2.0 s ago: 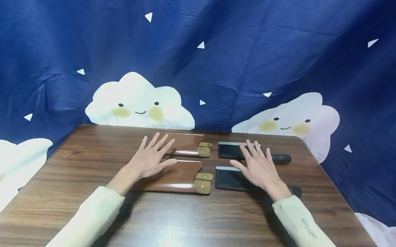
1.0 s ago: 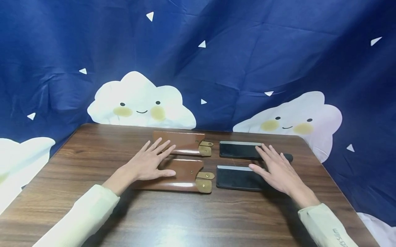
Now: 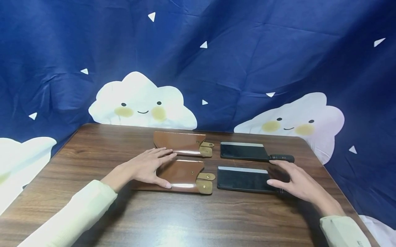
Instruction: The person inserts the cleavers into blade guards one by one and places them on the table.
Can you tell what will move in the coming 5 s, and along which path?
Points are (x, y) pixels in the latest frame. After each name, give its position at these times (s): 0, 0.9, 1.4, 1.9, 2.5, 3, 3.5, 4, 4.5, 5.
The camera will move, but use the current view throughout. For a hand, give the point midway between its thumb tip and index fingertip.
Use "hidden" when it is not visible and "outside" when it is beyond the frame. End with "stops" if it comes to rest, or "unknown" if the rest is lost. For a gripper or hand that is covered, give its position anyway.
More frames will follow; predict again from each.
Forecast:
brown leather blade guard: (177, 176) (177, 176) (177, 176) (177, 176) (177, 170) (177, 166) (177, 164) stops
black cleaver: (254, 180) (254, 180) (255, 181) (256, 180) (255, 177) (251, 173) (246, 170) (241, 170) (237, 168) (233, 167)
right hand: (273, 170) (276, 182) (278, 190) (279, 190) (279, 187) (275, 182) (270, 180) (264, 179) (261, 177) (255, 176)

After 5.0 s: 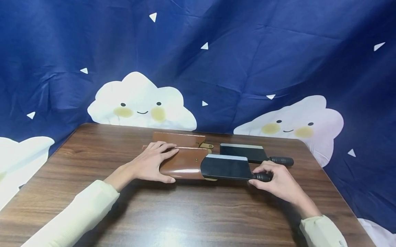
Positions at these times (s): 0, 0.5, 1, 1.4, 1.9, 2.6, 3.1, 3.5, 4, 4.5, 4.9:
brown leather blade guard: (179, 164) (180, 162) (181, 162) (181, 163) (183, 163) (185, 162) (185, 161) (185, 161) (187, 163) (189, 161) (191, 161)
black cleaver: (233, 169) (231, 167) (227, 166) (224, 167) (223, 167) stops
right hand: (255, 178) (251, 176) (247, 176) (243, 176) (241, 176) (236, 175) (235, 175) (232, 175) (230, 174) stops

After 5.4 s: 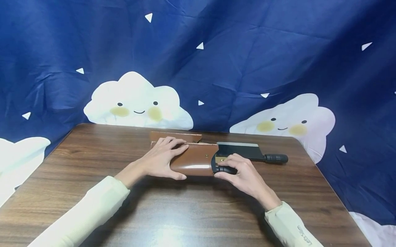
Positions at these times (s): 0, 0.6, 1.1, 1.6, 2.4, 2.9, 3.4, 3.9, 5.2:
brown leather blade guard: (188, 160) (190, 160) (191, 160) (191, 161) (189, 169) (187, 173) stops
black cleaver: (218, 167) (222, 169) (223, 169) (222, 170) (220, 176) (219, 179) (218, 180) (218, 180) (223, 183)
left hand: (192, 160) (194, 160) (195, 160) (195, 161) (195, 169) (194, 173) (195, 175) (194, 175) (191, 152)
right hand: (221, 171) (219, 171) (219, 170) (216, 172) (217, 179) (216, 182) (215, 183) (214, 183) (244, 156)

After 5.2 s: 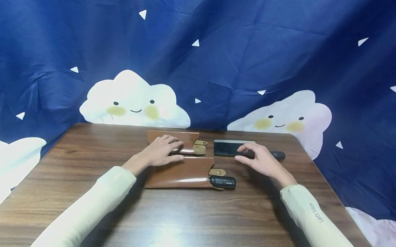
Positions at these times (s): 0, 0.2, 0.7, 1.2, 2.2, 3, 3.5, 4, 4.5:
left hand: (188, 150) (188, 148) (187, 141) stops
right hand: (241, 154) (245, 152) (253, 148) (258, 147) (265, 153) (265, 152) (266, 147) stops

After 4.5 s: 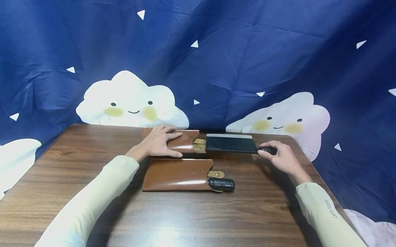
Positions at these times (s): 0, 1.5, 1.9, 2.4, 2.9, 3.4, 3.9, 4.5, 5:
curved brown leather blade guard: (175, 141) hidden (176, 143) (178, 143) (180, 143) (182, 143) (184, 142) stops
black cleaver: (241, 144) (230, 145) (227, 146) (225, 145) (223, 145) (218, 144) (215, 144) stops
right hand: (263, 148) (253, 148) (250, 148) (247, 149) (244, 148) (237, 148) (231, 147) (228, 146) (226, 146)

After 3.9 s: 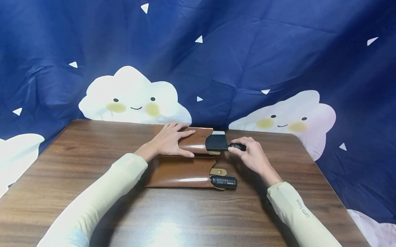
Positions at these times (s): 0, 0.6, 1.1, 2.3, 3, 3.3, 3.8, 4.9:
right hand: (235, 145) (231, 144) (229, 144) (227, 143) (225, 142) (225, 143) (224, 143) (220, 145)

